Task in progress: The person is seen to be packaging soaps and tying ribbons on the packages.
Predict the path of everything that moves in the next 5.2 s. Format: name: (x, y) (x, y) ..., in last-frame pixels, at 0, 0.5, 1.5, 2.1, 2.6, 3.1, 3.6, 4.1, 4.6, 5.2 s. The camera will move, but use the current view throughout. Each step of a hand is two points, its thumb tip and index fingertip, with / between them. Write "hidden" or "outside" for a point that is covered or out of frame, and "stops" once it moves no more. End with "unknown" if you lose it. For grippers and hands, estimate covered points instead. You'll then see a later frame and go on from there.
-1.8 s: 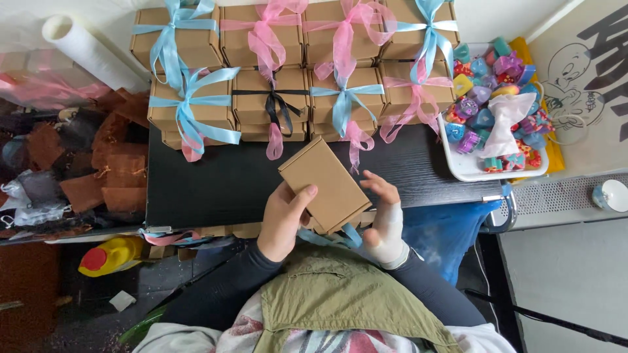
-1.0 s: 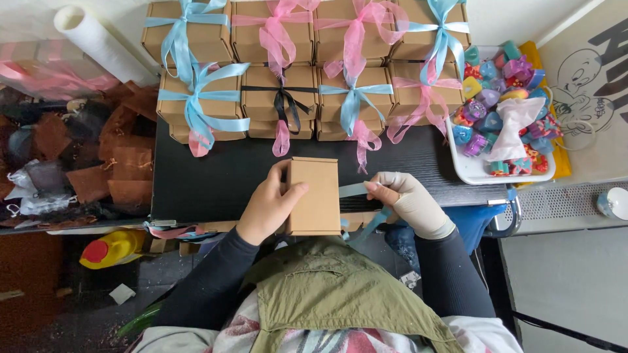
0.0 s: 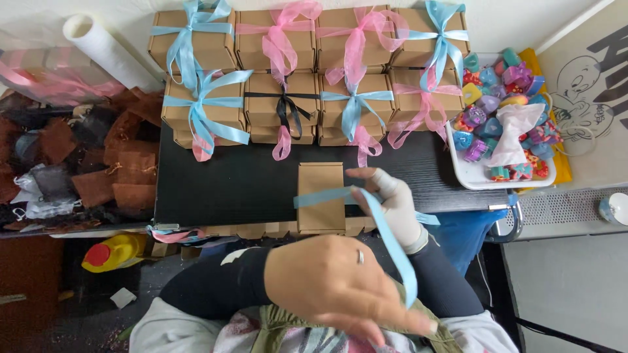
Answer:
small brown cardboard box: (321, 197) (323, 197) (315, 195) (317, 197) (332, 204) (342, 208) (348, 200) (353, 204) (363, 206) (367, 210)
light blue satin ribbon: (355, 193) (377, 192) (378, 197) (345, 210) (315, 201) (334, 214) (338, 211) (343, 210) (360, 215) (356, 216)
left hand: (373, 332)/(411, 295) (344, 245)/(359, 167) (336, 237)/(347, 183) (351, 220)/(352, 177) (348, 192)/(341, 150) (337, 195)/(321, 151) (327, 204)/(332, 163) (323, 203)/(336, 170) (311, 197)/(320, 172) (302, 224)/(307, 226)
right hand: (351, 195)/(350, 176) (420, 169)/(406, 168) (465, 192)/(472, 162) (369, 244)/(366, 239) (333, 194)/(338, 188) (339, 181)/(339, 154) (357, 201)/(367, 194) (368, 218)/(373, 219) (392, 215)/(393, 233) (403, 212)/(414, 231)

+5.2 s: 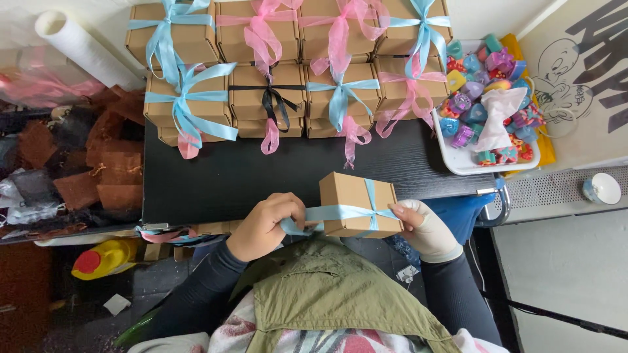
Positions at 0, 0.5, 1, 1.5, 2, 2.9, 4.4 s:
small brown cardboard box: (359, 206) (376, 163) (347, 180) (326, 194) (321, 185) stops
light blue satin ribbon: (348, 212) (358, 169) (351, 195) (326, 206) (321, 193) (329, 188) (319, 187)
left hand: (294, 223)/(299, 224) (333, 228)/(340, 229) (307, 223)/(325, 210) (304, 201)/(297, 178) (303, 192)/(278, 158) (355, 230)/(353, 205) (319, 193)/(307, 184)
right hand: (396, 206)/(407, 224) (383, 196)/(349, 174) (386, 196)/(383, 210) (352, 207)/(349, 203) (348, 191)/(360, 201) (358, 170)/(346, 181) (354, 178)/(348, 194)

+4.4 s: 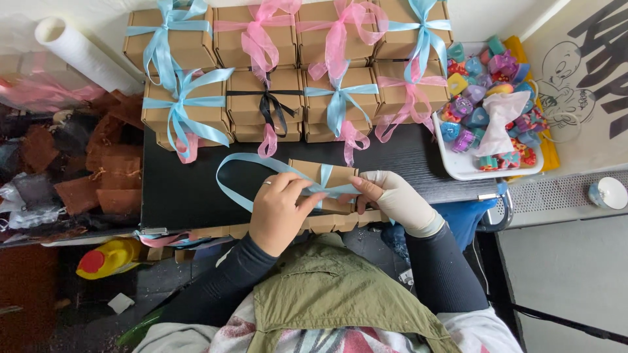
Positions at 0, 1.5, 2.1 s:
left hand: (319, 195)/(308, 185) (323, 184)/(320, 151) (338, 187)/(323, 153)
right hand: (354, 179)/(348, 195) (325, 204)/(333, 188) (449, 260)/(430, 249)

